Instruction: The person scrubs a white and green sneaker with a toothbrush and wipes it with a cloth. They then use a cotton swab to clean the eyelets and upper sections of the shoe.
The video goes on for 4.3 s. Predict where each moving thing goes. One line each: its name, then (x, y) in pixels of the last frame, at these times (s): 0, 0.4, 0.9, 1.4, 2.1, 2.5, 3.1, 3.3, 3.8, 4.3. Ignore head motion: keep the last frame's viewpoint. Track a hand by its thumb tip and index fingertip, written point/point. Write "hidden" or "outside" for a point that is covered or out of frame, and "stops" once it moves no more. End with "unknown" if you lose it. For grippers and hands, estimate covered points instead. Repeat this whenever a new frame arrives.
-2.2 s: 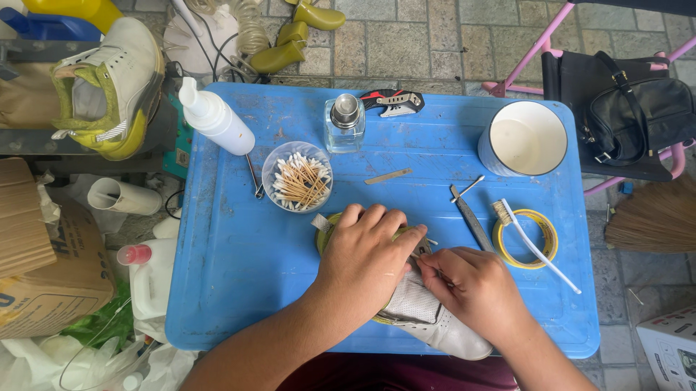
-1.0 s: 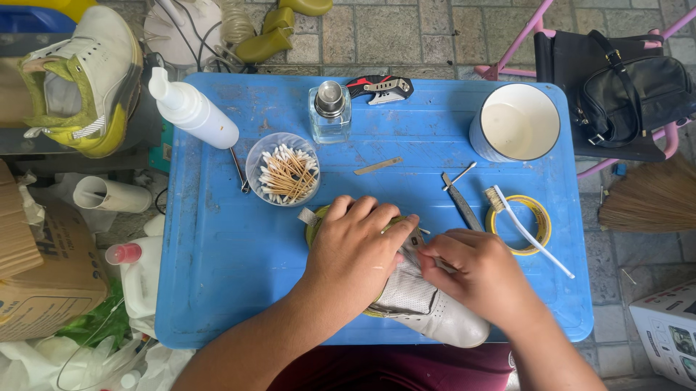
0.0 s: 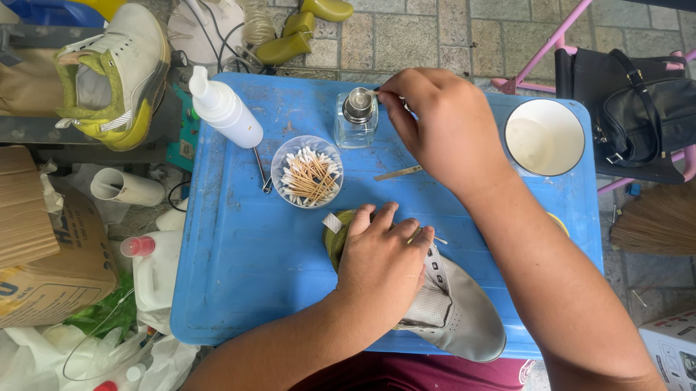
wooden cotton swab: (383, 95) (464, 229) (449, 270) (451, 277) (447, 273) (455, 265) (454, 268) (453, 278) hidden hidden
right hand: (385, 99)/(394, 96) (468, 237)/(468, 226) (445, 280)/(442, 259) (446, 284)/(445, 269) (454, 287)/(450, 271) (456, 277)/(452, 265) (461, 287)/(460, 271) (458, 290)/(456, 276) (453, 294)/(453, 282) (455, 295)/(456, 282)

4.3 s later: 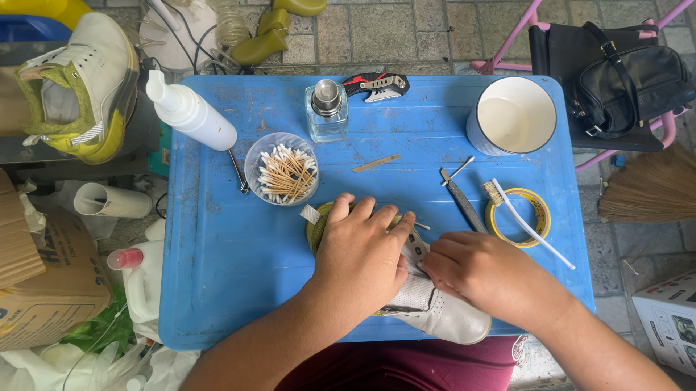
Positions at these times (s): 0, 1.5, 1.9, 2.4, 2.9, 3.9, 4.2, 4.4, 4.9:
wooden cotton swab: hidden (345, 86) (437, 165) (468, 252) (432, 250) (429, 249) (431, 249) (430, 246) hidden
left hand: (397, 256)/(408, 217) (407, 255)/(411, 219) (407, 248)/(423, 220) (432, 237)/(426, 233) (426, 240)/(429, 233) (429, 233)/(427, 224) stops
right hand: (434, 281)/(434, 268) (339, 91)/(354, 85) (454, 169)/(453, 162) (472, 264)/(469, 249) (437, 264)/(435, 253) (438, 260)/(430, 249) (441, 260)/(432, 247) (439, 256)/(432, 244) (454, 276)/(434, 256)

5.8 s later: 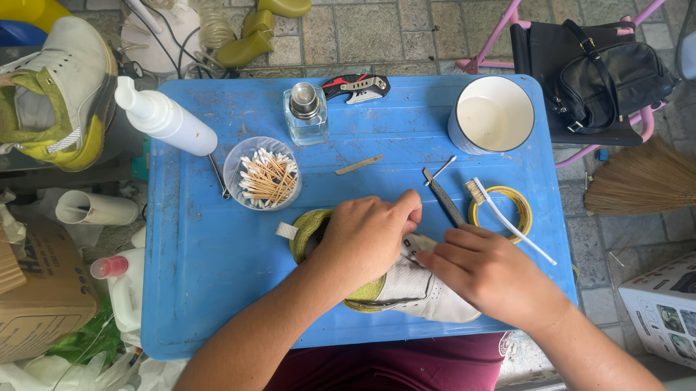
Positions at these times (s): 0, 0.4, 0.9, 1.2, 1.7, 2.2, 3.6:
wooden cotton swab: hidden (465, 260) (486, 260) (468, 238) (438, 253) (419, 255) (422, 252)
left hand: (414, 222)/(410, 219) (404, 217)/(406, 220) (403, 255)/(409, 234) (407, 251)/(406, 239) (403, 258)/(407, 244) (401, 258)/(406, 243) (393, 262)/(407, 234)
right hand: (444, 277)/(429, 255) (465, 266)/(470, 257) (461, 256)/(476, 256) (466, 244)/(464, 233) (437, 261)/(434, 256) (431, 261)/(423, 251) (428, 257)/(418, 248)

